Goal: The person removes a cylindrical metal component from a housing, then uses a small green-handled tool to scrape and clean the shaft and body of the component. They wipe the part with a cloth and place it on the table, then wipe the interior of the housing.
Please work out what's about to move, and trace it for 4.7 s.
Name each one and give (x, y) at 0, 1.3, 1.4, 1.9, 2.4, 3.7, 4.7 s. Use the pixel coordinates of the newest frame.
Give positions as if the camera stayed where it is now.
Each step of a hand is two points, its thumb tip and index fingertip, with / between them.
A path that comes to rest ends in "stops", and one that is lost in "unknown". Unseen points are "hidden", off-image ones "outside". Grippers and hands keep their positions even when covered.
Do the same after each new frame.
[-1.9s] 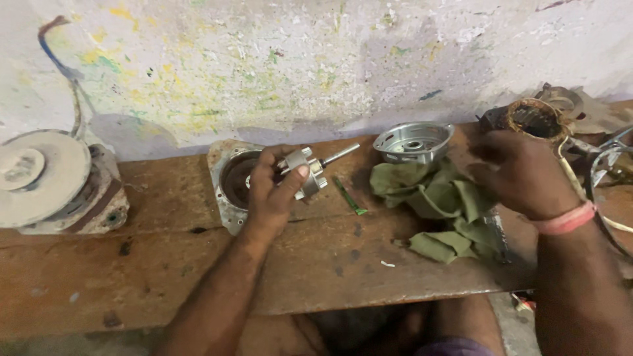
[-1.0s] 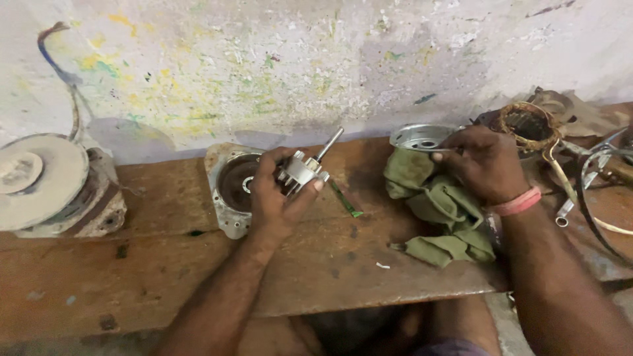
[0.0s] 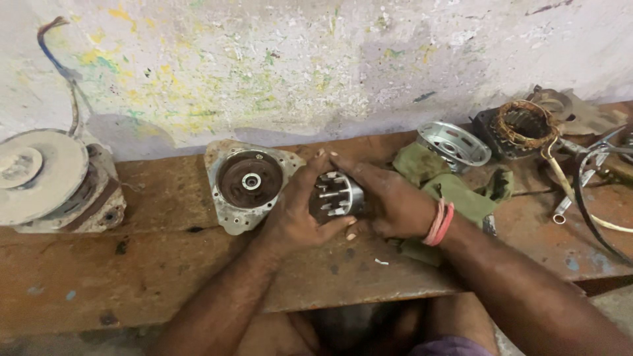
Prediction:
metal rotor with shaft: (337, 195) (456, 118) (454, 118) (462, 124) stops
triangular motor housing: (250, 183) (250, 183) (250, 183) (271, 178) (312, 172) (289, 176) (285, 176)
left hand: (351, 225)/(320, 153) (305, 173)/(293, 146) (263, 157)/(248, 140) (251, 168)/(234, 155) (288, 167)/(278, 143) (262, 168)/(260, 155) (260, 168)/(254, 152)
right hand: (348, 228)/(334, 156) (441, 137)/(474, 106) (441, 134)/(477, 103) (357, 182)/(356, 159) (349, 174)/(333, 183) (378, 158)/(358, 168) (364, 203)/(358, 200)

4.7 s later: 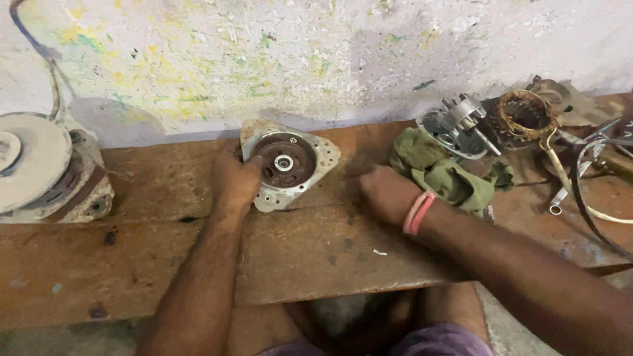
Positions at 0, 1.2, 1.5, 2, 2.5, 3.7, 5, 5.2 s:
triangular motor housing: (285, 164) (287, 164) (287, 165) (285, 164) (286, 163) (298, 161) (317, 159) (314, 162)
brown sandpaper strip: hidden (380, 184) (372, 179) (430, 171) (518, 159) (518, 159) hidden hidden
left hand: (258, 157)/(251, 141) (265, 158)/(255, 151) (266, 159)/(260, 151) (264, 159)/(259, 146) (265, 158)/(258, 150) (274, 151)/(275, 149) (297, 153)/(303, 139) (294, 153)/(302, 141)
right hand: (363, 195)/(357, 192) (418, 183)/(413, 168) (378, 200)/(364, 178) (509, 124)/(517, 111) (374, 212)/(366, 201) (406, 171)/(415, 154) (331, 150)/(327, 143) (333, 163)/(322, 154)

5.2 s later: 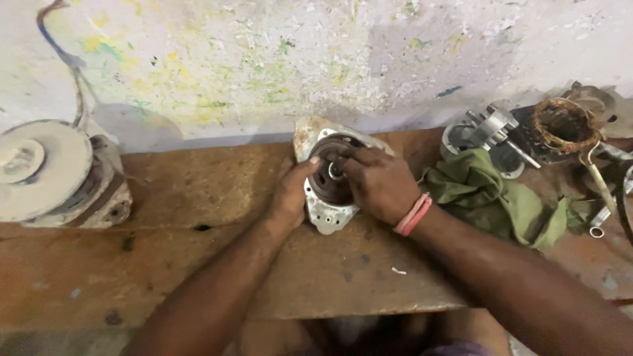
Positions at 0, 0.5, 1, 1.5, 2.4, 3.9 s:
triangular motor housing: (334, 171) (336, 167) (339, 160) (352, 145) stops
left hand: (314, 160)/(322, 147) (320, 169)/(326, 148) (322, 167)/(324, 139) (342, 147)/(339, 124) (338, 146)/(335, 125) (343, 144)/(345, 136)
right hand: (353, 173)/(342, 163) (366, 173)/(358, 163) (373, 183)/(363, 170) (358, 189)/(351, 179) (359, 194)/(343, 183) (353, 184)/(343, 176)

